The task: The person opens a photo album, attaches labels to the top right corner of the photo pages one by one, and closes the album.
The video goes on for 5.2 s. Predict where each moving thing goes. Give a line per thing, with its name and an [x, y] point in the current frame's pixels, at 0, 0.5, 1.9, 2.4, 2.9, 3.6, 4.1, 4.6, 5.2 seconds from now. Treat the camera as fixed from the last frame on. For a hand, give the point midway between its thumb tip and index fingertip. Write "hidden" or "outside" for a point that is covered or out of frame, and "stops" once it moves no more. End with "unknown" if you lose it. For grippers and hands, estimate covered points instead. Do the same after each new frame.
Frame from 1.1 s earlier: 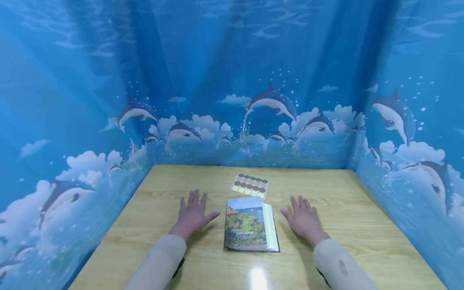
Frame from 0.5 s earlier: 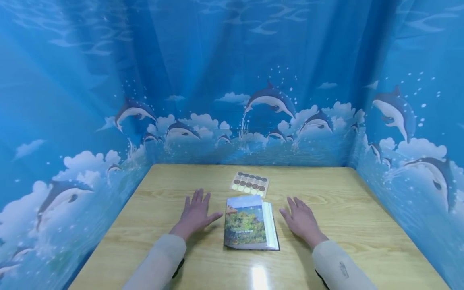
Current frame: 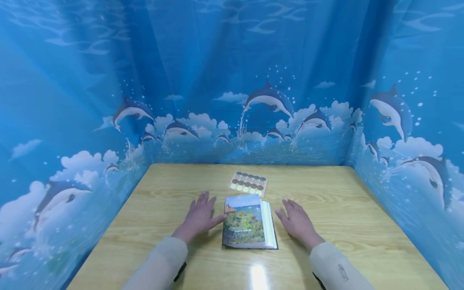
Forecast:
photo album: [249, 222] [249, 222] [250, 222] [249, 221] [249, 221] [248, 220] [247, 221] [237, 220] [232, 219]
left hand: [219, 207] [229, 211] [248, 230] [245, 229] [244, 227] [235, 222] [222, 217] [203, 216] [190, 218]
right hand: [281, 205] [276, 206] [265, 218] [262, 220] stops

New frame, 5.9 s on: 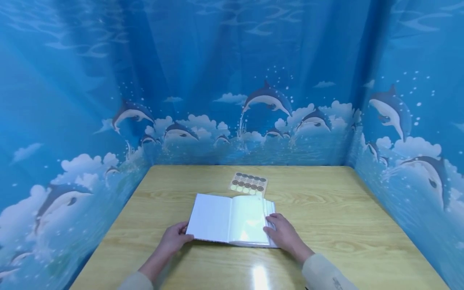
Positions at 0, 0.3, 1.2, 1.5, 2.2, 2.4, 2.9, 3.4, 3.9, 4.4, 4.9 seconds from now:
left hand: [190, 231] [191, 240] [211, 223] [227, 220] [251, 233] [251, 233] [250, 232] [245, 226] [239, 221] stops

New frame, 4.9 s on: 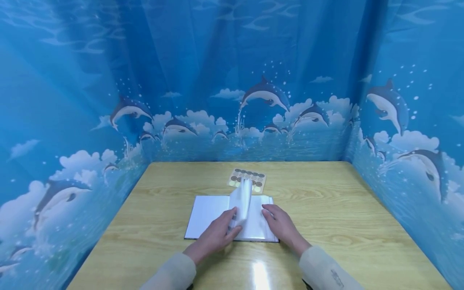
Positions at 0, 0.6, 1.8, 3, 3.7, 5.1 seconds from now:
left hand: [238, 217] [239, 217] [220, 206] [199, 215] [194, 221] [198, 221]
right hand: [262, 208] [260, 213] [262, 220] unknown

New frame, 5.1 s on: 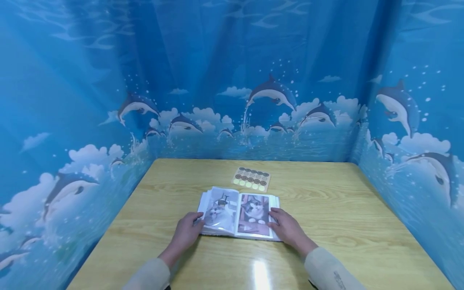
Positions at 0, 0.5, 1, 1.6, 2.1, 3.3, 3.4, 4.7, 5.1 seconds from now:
left hand: [202, 218] [203, 217] [202, 219] [201, 224] [201, 222] [224, 176] [226, 175] [234, 182] [236, 180]

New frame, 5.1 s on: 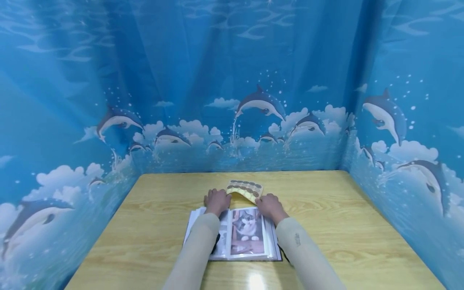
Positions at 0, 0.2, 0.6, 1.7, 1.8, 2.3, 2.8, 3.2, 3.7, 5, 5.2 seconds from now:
sheet of round stickers: [244, 189] [245, 187] [245, 186] [244, 182] [245, 181] [246, 178] [249, 179] [250, 185] [251, 192] [262, 215] [261, 217]
round brown sticker: hidden hidden hidden hidden hidden hidden [234, 181] [234, 184] [235, 191] [250, 209] [253, 213]
left hand: [227, 195] [228, 193] [228, 195] [229, 187] [229, 187] [230, 188] [231, 191] [230, 191] [229, 195] [247, 214] [251, 217]
right hand: [258, 199] [257, 199] [258, 196] [263, 191] [263, 190] [263, 188] [269, 189] [272, 192] [274, 198] [286, 212] [270, 215]

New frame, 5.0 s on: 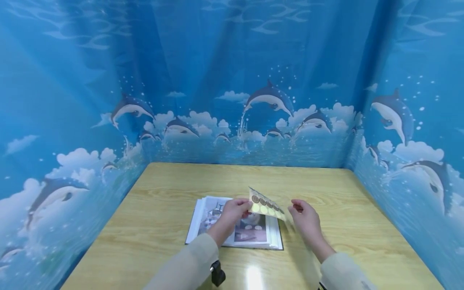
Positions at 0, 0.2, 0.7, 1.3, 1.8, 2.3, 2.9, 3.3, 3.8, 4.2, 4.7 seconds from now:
sheet of round stickers: [266, 205] [265, 208] [264, 209] [263, 207] [265, 209] [265, 210] [268, 214] [271, 218] [282, 220] [291, 222] [297, 227]
round brown sticker: [255, 199] [258, 203] [261, 206] hidden hidden hidden [268, 211] [275, 209] [294, 203] [299, 202] [301, 201]
left hand: [252, 204] [255, 207] [259, 212] [261, 215] [263, 216] [262, 217] [262, 216] [263, 219] [265, 218] [272, 219] [284, 223]
right hand: [290, 205] [274, 206] [262, 209] [261, 212] [262, 213] [264, 214] [268, 211] [275, 210] [294, 203] [299, 201] [301, 201]

